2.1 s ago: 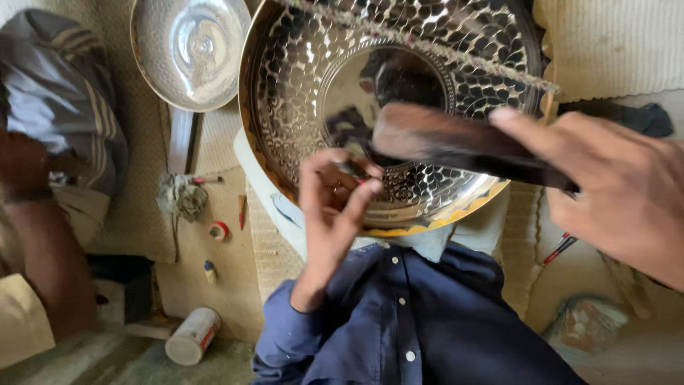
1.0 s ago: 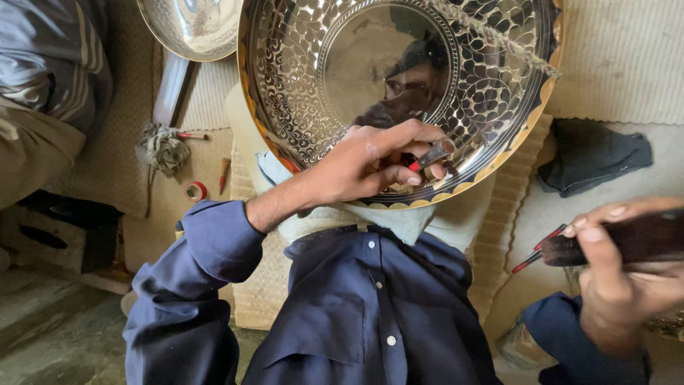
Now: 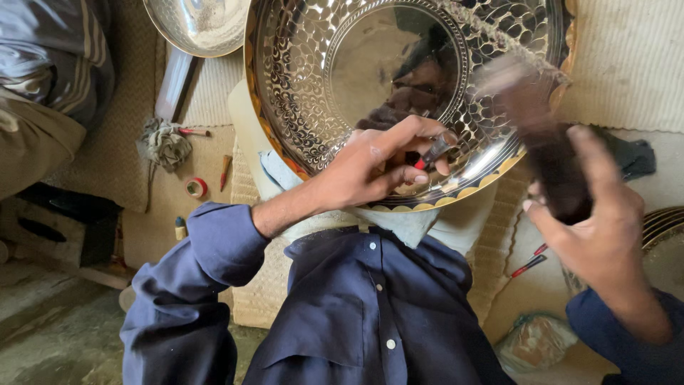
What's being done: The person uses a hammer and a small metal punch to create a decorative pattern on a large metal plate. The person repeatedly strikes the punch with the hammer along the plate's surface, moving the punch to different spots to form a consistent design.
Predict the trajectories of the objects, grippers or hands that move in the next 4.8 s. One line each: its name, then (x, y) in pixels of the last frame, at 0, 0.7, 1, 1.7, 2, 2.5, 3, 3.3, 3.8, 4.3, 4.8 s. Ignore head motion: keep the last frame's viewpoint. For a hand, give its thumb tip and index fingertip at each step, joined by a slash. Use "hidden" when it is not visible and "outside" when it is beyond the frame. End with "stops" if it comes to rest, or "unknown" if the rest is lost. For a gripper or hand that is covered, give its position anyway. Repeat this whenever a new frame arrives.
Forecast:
dark wooden mallet block: (540, 139) (574, 101) (499, 141) (560, 127) (531, 132) (546, 128) (494, 127) (502, 120) (545, 85) (492, 121) (504, 116)
small metal punch with red band: (433, 154) (436, 154) (432, 157) (435, 157) (437, 158) (416, 147) (420, 152) (410, 143) (415, 145) stops
left hand: (426, 175)/(453, 132) (424, 173)/(448, 134) (420, 174)/(449, 132) (409, 172)/(448, 135) (414, 174)/(447, 136) (415, 167)/(417, 122) (412, 171)/(422, 128) (419, 162)/(418, 119) (417, 163)/(419, 122) (416, 163)/(415, 120) (418, 162)/(421, 119)
right hand: (530, 204)/(572, 131) (532, 190)/(592, 106) (551, 185)/(543, 118) (532, 197)/(574, 128) (541, 187)/(561, 134) (544, 174)/(604, 118) (556, 192)/(537, 120) (553, 180)/(550, 103) (547, 166)/(580, 69) (568, 175)/(537, 96) (563, 174)/(548, 86)

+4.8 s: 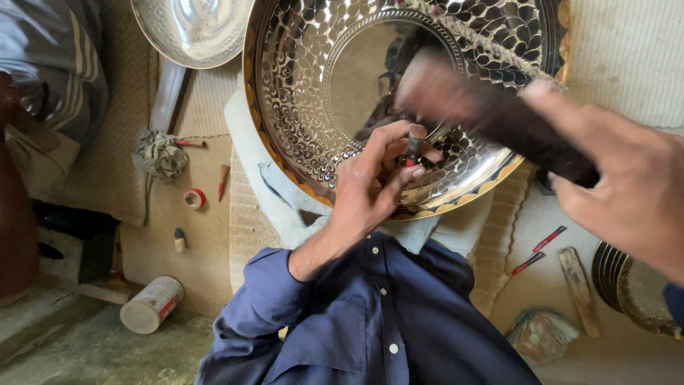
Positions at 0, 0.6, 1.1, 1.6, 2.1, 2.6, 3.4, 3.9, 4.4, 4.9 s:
dark wooden mallet block: (497, 118) (495, 131) (569, 151) (575, 204) (628, 289) (598, 224) (578, 190) (550, 189) (622, 199) (574, 234)
small metal punch with red band: (413, 150) (415, 154) (378, 132) (454, 175) (448, 197) (456, 190) (457, 187) (456, 186) (458, 187) (453, 159)
left hand: (414, 165)/(416, 123) (416, 168)/(415, 131) (390, 152)/(386, 109) (432, 192)/(478, 162) (420, 202)/(477, 196) (434, 209)/(479, 187) (437, 212)/(478, 182) (434, 205)/(479, 182) (433, 204)/(474, 184) (434, 184)/(476, 144)
right hand: (556, 172)/(538, 88) (575, 174)/(516, 104) (536, 216)/(602, 142) (500, 244)/(547, 220) (548, 261)/(681, 282) (539, 250)/(618, 219) (547, 233)/(628, 176) (559, 235)/(585, 193) (555, 231)/(607, 188) (500, 213)/(576, 201)

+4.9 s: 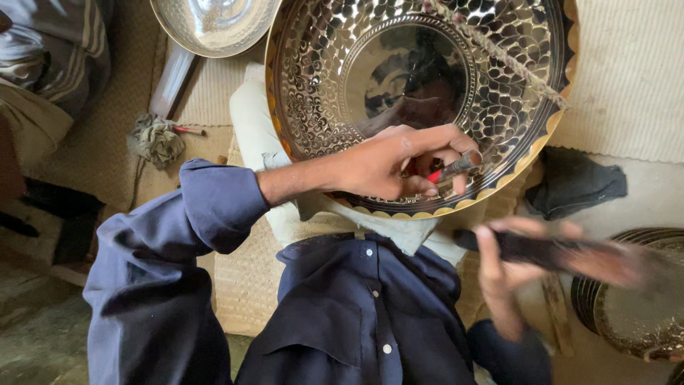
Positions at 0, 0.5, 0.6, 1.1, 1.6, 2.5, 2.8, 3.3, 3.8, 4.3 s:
dark wooden mallet block: (556, 255) (604, 280) (609, 261) (581, 185) (601, 157) (516, 177) (567, 173) (556, 219) (575, 204) (623, 148)
small metal punch with red band: (452, 169) (455, 190) (453, 189) (457, 178) (457, 177) (453, 178) (458, 182) (455, 170) (457, 177) (458, 170)
left hand: (431, 191)/(475, 156) (408, 187)/(477, 178) (409, 187)/(477, 179) (435, 197)/(475, 164) (437, 197)/(473, 163) (428, 190)/(475, 158) (436, 196)/(480, 167) (439, 188)/(474, 150) (439, 196)/(474, 160) (442, 190)/(472, 150)
right hand: (488, 229)/(560, 223) (548, 256)/(677, 272) (525, 243)/(606, 237) (537, 229)/(595, 189) (532, 219)/(577, 174) (539, 212)/(580, 175) (541, 222)/(591, 175) (481, 211)/(524, 206) (539, 231)/(588, 204) (547, 210)/(594, 174)

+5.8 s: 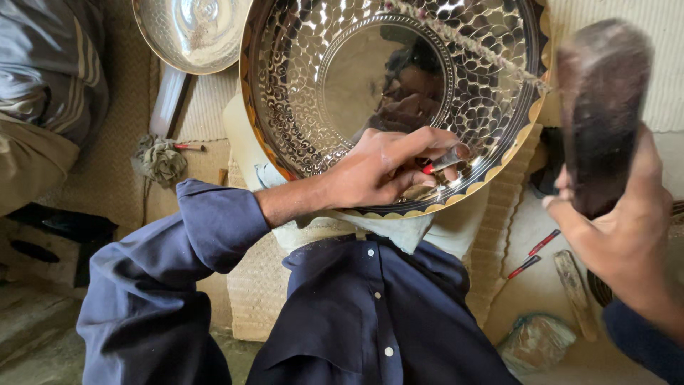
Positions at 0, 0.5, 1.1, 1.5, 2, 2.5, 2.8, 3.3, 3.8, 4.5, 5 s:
dark wooden mallet block: (601, 118) (511, 155) (494, 143) (588, 103) (501, 141) (559, 121) (544, 120) (520, 139) (560, 164) (645, 141) (572, 110)
small metal punch with red band: (444, 161) (439, 166) (439, 161) (442, 150) (436, 155) (441, 151) (443, 151) (436, 150) (444, 146) stops
left hand: (428, 178)/(456, 142) (419, 178)/(448, 152) (422, 170)/(453, 136) (427, 165)/(450, 131) (421, 165)/(445, 135) (428, 166)/(447, 128) (431, 169)/(448, 130) (433, 161)/(453, 131) (435, 168)/(460, 129) stops
right hand: (560, 190)/(596, 132) (558, 199)/(577, 136) (556, 187)/(581, 141) (553, 172)/(576, 108) (562, 176)/(573, 110) (556, 180)/(589, 100) (568, 185)/(567, 121) (558, 191)/(578, 126) (487, 201)/(557, 184) (545, 183)/(587, 168) (549, 178)/(601, 99)

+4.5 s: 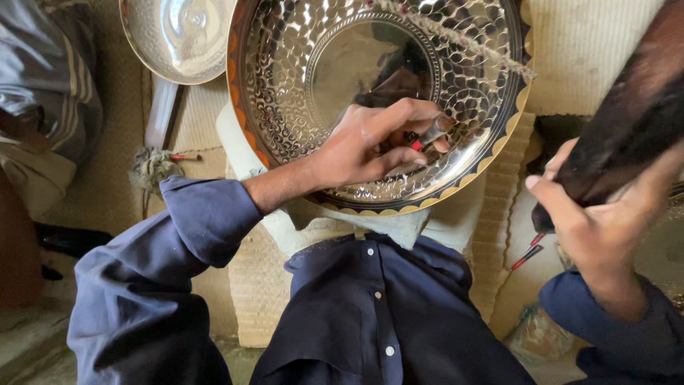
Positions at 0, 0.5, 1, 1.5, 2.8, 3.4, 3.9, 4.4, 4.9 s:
dark wooden mallet block: (625, 118) (550, 91) (493, 120) (567, 96) (521, 115) (580, 78) (506, 111) (569, 97) (560, 201)
small metal punch with red band: (430, 136) (430, 134) (428, 137) (434, 133) (435, 130) (434, 126) (430, 129) (435, 130) (436, 156)
left hand: (419, 156)/(439, 112) (423, 155)/(440, 114) (417, 148)/(439, 117) (415, 148)/(442, 110) (426, 152)/(450, 110) (418, 141)/(445, 103) (417, 138)/(441, 108) (421, 146)/(444, 104) (408, 161)/(455, 142)
right hand: (532, 167)/(572, 148) (535, 161)/(576, 78) (552, 167)/(548, 91) (550, 163)/(582, 91) (550, 170)/(558, 143) (539, 152)/(572, 70) (562, 161)/(579, 88) (563, 163)/(583, 97) (478, 199)/(516, 193)

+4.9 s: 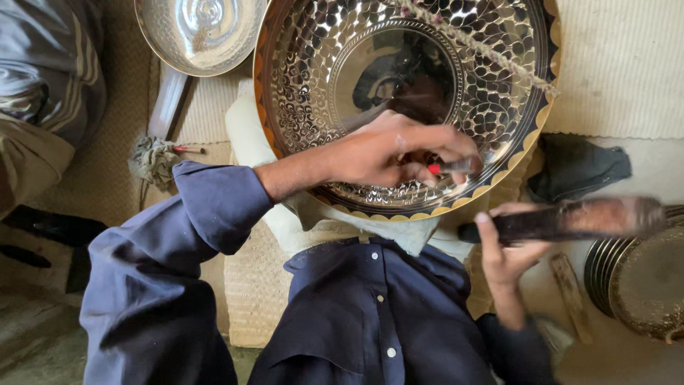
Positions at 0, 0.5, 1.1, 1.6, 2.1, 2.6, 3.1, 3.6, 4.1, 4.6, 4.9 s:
dark wooden mallet block: (564, 221) (599, 287) (569, 216) (530, 213) (572, 223) (534, 214) (564, 199) (517, 181) (579, 177) (530, 177) (519, 178)
small metal punch with red band: (453, 167) (455, 185) (456, 185) (456, 186) (458, 188) (456, 183) (448, 161) (446, 166) stops
left hand: (423, 170)/(475, 155) (413, 174)/(478, 176) (413, 172)/(481, 172) (416, 177)/(483, 177) (409, 171)/(484, 173) (407, 167)/(486, 171) (427, 166)/(473, 152) (422, 173)/(470, 154) (422, 177)/(465, 158) (409, 171)/(470, 156) (418, 173)/(472, 156)
right hand: (484, 213)/(522, 211) (532, 242)/(581, 255) (535, 240)/(589, 211) (548, 244)/(586, 211) (554, 250)/(609, 215) (559, 251)/(595, 217) (530, 225)/(598, 207) (532, 218)/(575, 187) (530, 203)/(570, 170) (541, 213)/(559, 170) (546, 213)/(577, 161)

